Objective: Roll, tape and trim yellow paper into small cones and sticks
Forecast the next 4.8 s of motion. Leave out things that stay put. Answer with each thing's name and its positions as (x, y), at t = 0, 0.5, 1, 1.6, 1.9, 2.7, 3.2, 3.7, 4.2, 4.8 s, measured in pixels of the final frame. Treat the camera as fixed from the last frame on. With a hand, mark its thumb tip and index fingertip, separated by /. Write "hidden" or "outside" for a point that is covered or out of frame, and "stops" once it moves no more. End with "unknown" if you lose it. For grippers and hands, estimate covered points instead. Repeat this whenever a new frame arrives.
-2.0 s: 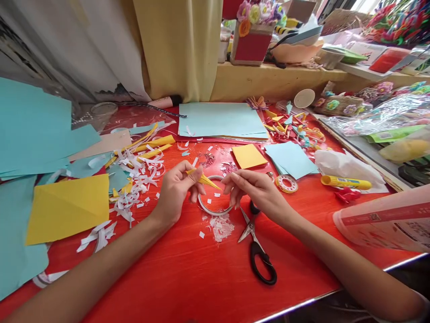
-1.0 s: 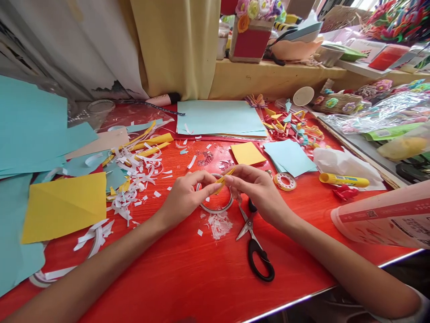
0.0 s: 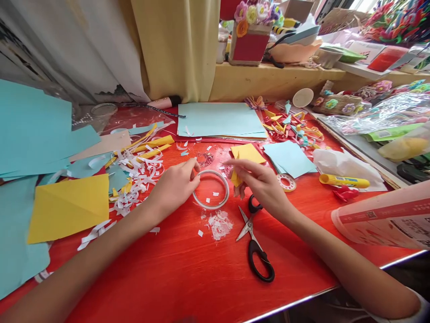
yellow paper cone: (236, 178) (235, 186) (235, 186) (238, 168) (239, 165) (231, 163) (232, 164) (230, 170) (228, 178) (225, 184)
white double-sided tape roll: (211, 189) (223, 177) (221, 177) (222, 179) (213, 181) (192, 174) (185, 198) (188, 201) (190, 215) (191, 221)
left hand: (200, 176)/(201, 174) (208, 164)/(211, 168) (216, 169)/(217, 169) (226, 180)/(221, 178) (204, 157)/(198, 157) (198, 152)/(199, 131) (214, 172)/(216, 171) (217, 176)/(221, 176) (222, 183)/(229, 163) (222, 183)/(217, 175)
right hand: (236, 168)/(224, 157) (227, 181)/(225, 183) (226, 181)/(222, 180) (225, 184)/(223, 180) (249, 160)/(233, 152) (235, 168)/(230, 162) (235, 169)/(232, 160) (235, 170)/(231, 165) (231, 176)/(227, 173) (227, 180)/(221, 179)

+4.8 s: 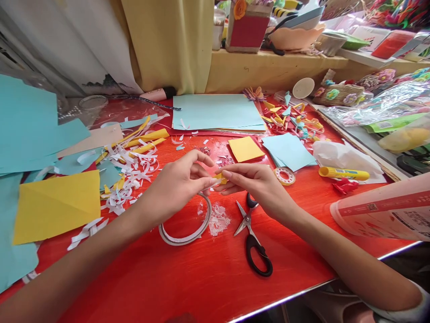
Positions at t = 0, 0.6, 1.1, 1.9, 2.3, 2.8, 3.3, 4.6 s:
yellow paper cone: (221, 179) (219, 179) (218, 181) (218, 180) (217, 179) (219, 178) (221, 172) (226, 169)
white double-sided tape roll: (185, 218) (186, 221) (187, 223) (190, 224) (193, 225) (195, 227) (203, 216) (202, 214)
left hand: (218, 178)/(213, 169) (216, 179)/(212, 172) (215, 180)/(212, 175) (216, 180)/(217, 174) (221, 182)/(222, 180) (224, 181)/(220, 174) (224, 189)/(225, 191) (223, 176)/(220, 176)
right hand: (223, 174)/(217, 173) (222, 176)/(211, 169) (221, 177)/(210, 170) (222, 177)/(218, 168) (226, 178)/(219, 170) (226, 175)/(219, 167) (231, 160)/(218, 161) (221, 182)/(213, 173)

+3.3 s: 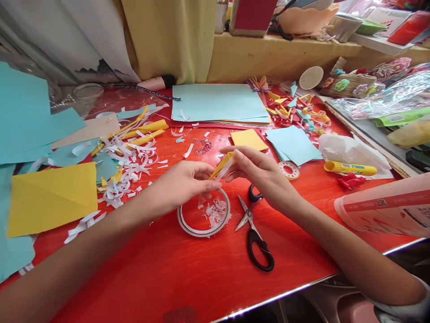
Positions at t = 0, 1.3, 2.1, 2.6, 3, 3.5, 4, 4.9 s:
yellow paper cone: (223, 165) (228, 161) (237, 168) (238, 172) (234, 168) (239, 164) (237, 163) (232, 151)
white double-sided tape roll: (204, 210) (203, 208) (197, 170) (203, 170) (205, 168) hidden hidden (214, 141)
left hand: (226, 183)/(227, 185) (226, 169)/(222, 170) (218, 166)/(215, 171) (215, 166)/(213, 167) (218, 165)/(212, 160) (210, 164)/(210, 161) (210, 162)/(208, 170) (214, 163)/(217, 102)
right hand: (234, 152)/(220, 153) (223, 175)/(214, 166) (228, 174)/(227, 165) (224, 178)/(226, 170) (232, 172)/(231, 159) (237, 166)/(234, 160) (233, 166)/(232, 158) (234, 166)/(228, 165)

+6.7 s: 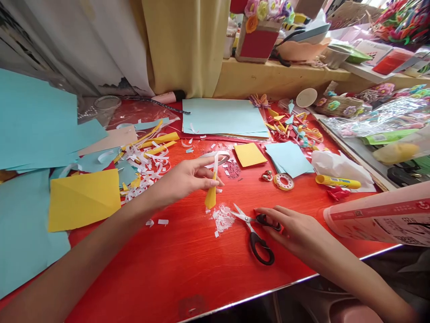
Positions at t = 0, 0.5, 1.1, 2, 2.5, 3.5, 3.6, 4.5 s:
yellow paper cone: (212, 195) (211, 194) (202, 198) (198, 219) (182, 217) (191, 217) (191, 219) (203, 225)
white double-sided tape roll: (214, 159) (214, 158) (212, 156) (219, 174) (223, 173) (219, 176) (220, 176) (227, 177)
black-handled scissors: (254, 228) (262, 197) (240, 197) (240, 210) (242, 214) (252, 186) (254, 186) (256, 185)
left hand: (221, 182)/(221, 157) (221, 179)/(222, 154) (214, 183)/(220, 155) (213, 207)/(233, 179) (196, 208)/(218, 179) (203, 205)/(227, 175) (203, 207)/(229, 175) (218, 220)/(246, 178)
right hand: (266, 225)/(256, 213) (266, 202)/(248, 187) (250, 220)/(221, 195) (241, 236)/(225, 217) (244, 241)/(225, 219) (232, 198)/(237, 182) (234, 193)/(241, 179) (233, 197)/(242, 182)

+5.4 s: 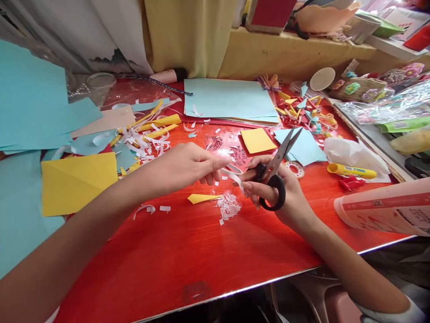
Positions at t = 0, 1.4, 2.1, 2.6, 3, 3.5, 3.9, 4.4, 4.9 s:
white double-sided tape roll: (228, 164) (222, 147) (233, 156) (226, 149) (227, 147) (228, 148) (231, 157) (256, 144) (235, 156)
black-handled scissors: (273, 173) (263, 188) (255, 189) stops
small white tape scrap: hidden hidden hidden hidden hidden hidden (226, 152) (207, 119) (187, 131)
left hand: (230, 165)/(224, 182) (224, 154)/(228, 155) (224, 167)/(236, 155) (220, 130)/(228, 156) (225, 143)/(231, 144) (226, 148)/(226, 143) (220, 159)/(220, 162) (222, 152)/(229, 162) (180, 128)/(197, 132)
right hand: (245, 185)/(251, 168) (242, 197)/(235, 176) (241, 164)/(235, 155) (223, 149)/(226, 167) (227, 144)/(225, 151) (226, 150)/(225, 157) (228, 164)/(221, 164) (250, 131)/(240, 132) (239, 151)/(231, 121)

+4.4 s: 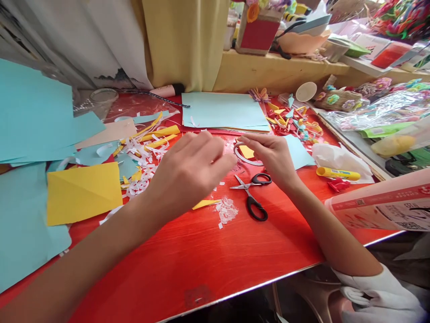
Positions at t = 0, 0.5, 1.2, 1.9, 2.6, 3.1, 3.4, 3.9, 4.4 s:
yellow paper cone: (204, 204) (204, 204) (204, 204) (204, 204) (204, 204) (204, 204) (204, 204) (209, 203) (200, 180)
white double-sided tape roll: (249, 152) (230, 163) (214, 160) (215, 160) (214, 159) (215, 159) (217, 163) (215, 161) (219, 165)
small white tape scrap: (204, 132) (187, 142) (149, 137) (154, 145) hidden hidden hidden hidden hidden
left hand: (219, 159)/(225, 168) (180, 139)/(195, 142) (150, 134)/(150, 132) (155, 143)/(155, 145) (146, 141)/(156, 142) (151, 139)/(156, 134) (159, 143)/(154, 124) (209, 204)/(201, 198) (205, 186)/(203, 184)
right hand: (242, 140)/(234, 141) (234, 158)/(226, 132) (216, 171)/(208, 153) (215, 171)/(207, 153) (216, 171)/(206, 154) (217, 172)/(205, 155) (215, 171)/(207, 158) (217, 169)/(206, 166) (224, 175)/(218, 173)

